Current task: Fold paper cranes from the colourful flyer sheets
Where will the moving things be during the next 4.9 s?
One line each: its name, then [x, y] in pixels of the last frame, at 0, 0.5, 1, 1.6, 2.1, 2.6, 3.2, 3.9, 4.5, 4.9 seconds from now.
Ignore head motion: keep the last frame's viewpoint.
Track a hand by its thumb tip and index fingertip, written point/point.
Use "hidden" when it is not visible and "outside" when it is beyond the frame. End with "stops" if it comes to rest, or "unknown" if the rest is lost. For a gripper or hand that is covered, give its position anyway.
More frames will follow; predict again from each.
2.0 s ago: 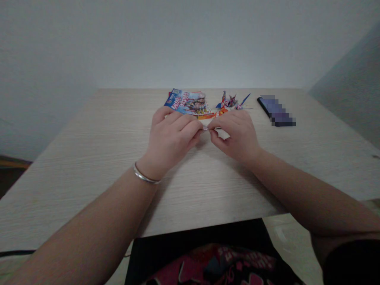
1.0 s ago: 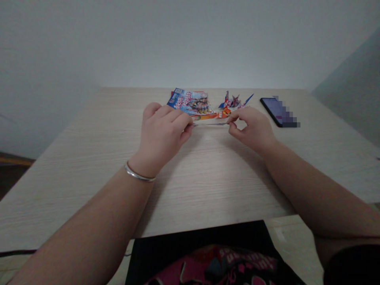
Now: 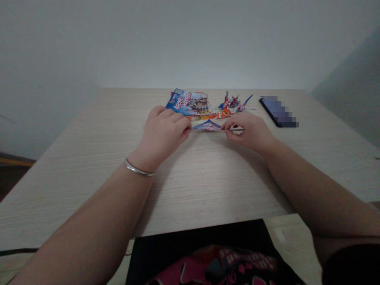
colourful square flyer sheet: [209, 127] [207, 127] [209, 127] [205, 125] [204, 132] [202, 134] [200, 138] [200, 139] [201, 141] [203, 139]
left hand: [187, 128]/[187, 132] [181, 124]/[180, 124] [188, 132]/[188, 127] [186, 132]/[192, 126] [191, 140]/[193, 132] [197, 152]/[196, 134] [195, 147]/[194, 139] [188, 147]/[188, 130] [192, 153]/[194, 141] [193, 149]/[193, 150]
right hand: [227, 131]/[225, 133] [224, 139]/[223, 141] [219, 136]/[217, 113] [215, 140]/[211, 142] [215, 150]/[210, 147] [205, 157]/[199, 146] [209, 149]/[203, 147] [207, 154]/[203, 137] [217, 170]/[202, 142] [214, 157]/[207, 152]

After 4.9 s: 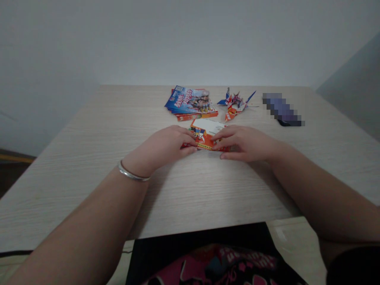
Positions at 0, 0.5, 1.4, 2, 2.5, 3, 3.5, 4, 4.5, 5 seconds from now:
colourful square flyer sheet: [207, 137] [216, 139] [231, 138] [223, 136] [222, 135] [222, 135] [219, 134] stops
left hand: [196, 148]/[196, 149] [207, 159]/[215, 152] [222, 175]/[219, 146] [214, 171]/[218, 149] [214, 169]/[214, 147] [214, 169]/[213, 148] [212, 169]/[212, 148] [210, 169]/[211, 149] [208, 167]/[208, 151] [202, 159]/[209, 141]
right hand: [219, 157]/[211, 151] [221, 151]/[222, 152] [234, 143]/[240, 147] [225, 142]/[230, 145] [223, 142]/[229, 144] [223, 141]/[229, 144] [216, 144]/[222, 144] stops

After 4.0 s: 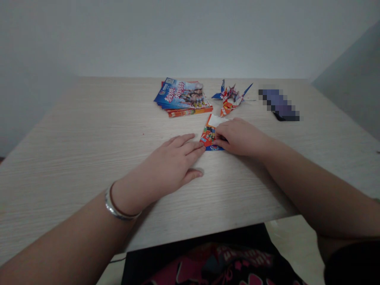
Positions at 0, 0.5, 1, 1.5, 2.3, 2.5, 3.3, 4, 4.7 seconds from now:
left hand: [204, 173]/[205, 150] [202, 171]/[202, 151] [194, 162]/[202, 140] [197, 167]/[201, 146] [195, 167]/[200, 153] [196, 167]/[199, 152] [198, 168]/[199, 154] [197, 163]/[194, 158] [200, 167]/[203, 151]
right hand: [213, 140]/[219, 142] [212, 142]/[220, 143] [213, 143]/[218, 144] [219, 151]/[217, 149] [216, 142]/[222, 144] [215, 142]/[219, 141] [212, 141]/[220, 143] [215, 141]/[220, 142] [216, 140]/[220, 141]

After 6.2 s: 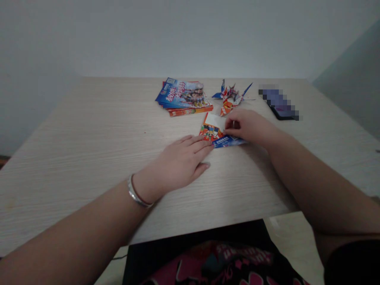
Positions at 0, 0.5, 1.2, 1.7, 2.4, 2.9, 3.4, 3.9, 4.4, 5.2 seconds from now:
colourful square flyer sheet: [217, 131] [205, 127] [205, 127] [208, 128] [205, 128] [207, 131] [205, 129] [202, 125] [202, 127] [205, 127]
left hand: [209, 165]/[212, 149] [206, 164]/[203, 150] [205, 163]/[205, 148] [204, 159]/[205, 150] [204, 160]/[206, 149] [192, 157]/[191, 159] [198, 151]/[200, 143] [199, 145]/[200, 143] [199, 141]/[193, 147] [188, 139]/[186, 148]
right hand: [224, 132]/[226, 133] [216, 140]/[207, 141] [218, 145]/[207, 146] [234, 138]/[226, 141] [213, 141]/[215, 139] [216, 143]/[220, 140] [216, 142]/[220, 140] [210, 139]/[207, 141] [212, 139]/[210, 140] [237, 126]/[237, 126]

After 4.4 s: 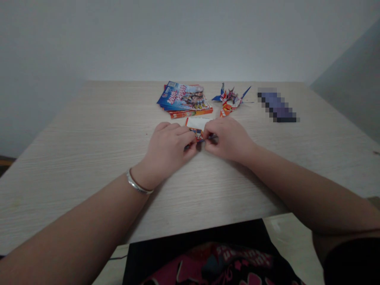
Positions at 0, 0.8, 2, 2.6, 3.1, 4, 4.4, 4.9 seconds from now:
colourful square flyer sheet: [198, 129] [200, 129] [203, 135] [211, 136] [220, 132] [203, 143] [202, 146] [196, 147]
left hand: [195, 142]/[189, 148] [184, 140]/[182, 149] [189, 146]/[185, 151] [183, 151]/[182, 154] [175, 149]/[175, 151] [197, 154]/[199, 148] [199, 157]/[203, 151] [193, 152]/[192, 139]
right hand: [207, 140]/[205, 141] [231, 128]/[230, 128] [214, 140]/[218, 139] [227, 135]/[232, 132] [232, 125]/[240, 125] [215, 141]/[207, 133] [208, 145]/[202, 130] [213, 143]/[207, 140]

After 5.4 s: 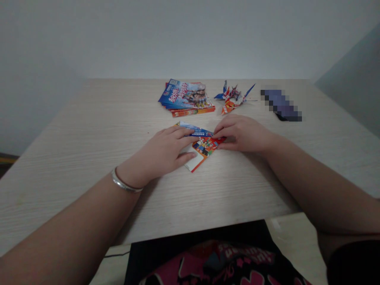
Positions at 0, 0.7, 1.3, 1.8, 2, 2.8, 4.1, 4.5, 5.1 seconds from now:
colourful square flyer sheet: [197, 145] [196, 142] [196, 136] [193, 137] [191, 137] [194, 136] [187, 133] [187, 132] [185, 131]
left hand: [196, 153]/[199, 141] [199, 166]/[196, 151] [199, 160]/[195, 159] [183, 131]/[181, 137] [182, 133]/[178, 138] [191, 145]/[192, 144] [182, 147]/[189, 142] [186, 149]/[188, 144] [195, 154]/[197, 138]
right hand: [216, 147]/[212, 142] [221, 141]/[222, 142] [221, 142]/[221, 140] [215, 142]/[210, 142] [212, 139]/[204, 133] [207, 143]/[199, 141] [205, 141]/[201, 141] [205, 141]/[200, 141] [213, 138]/[209, 141]

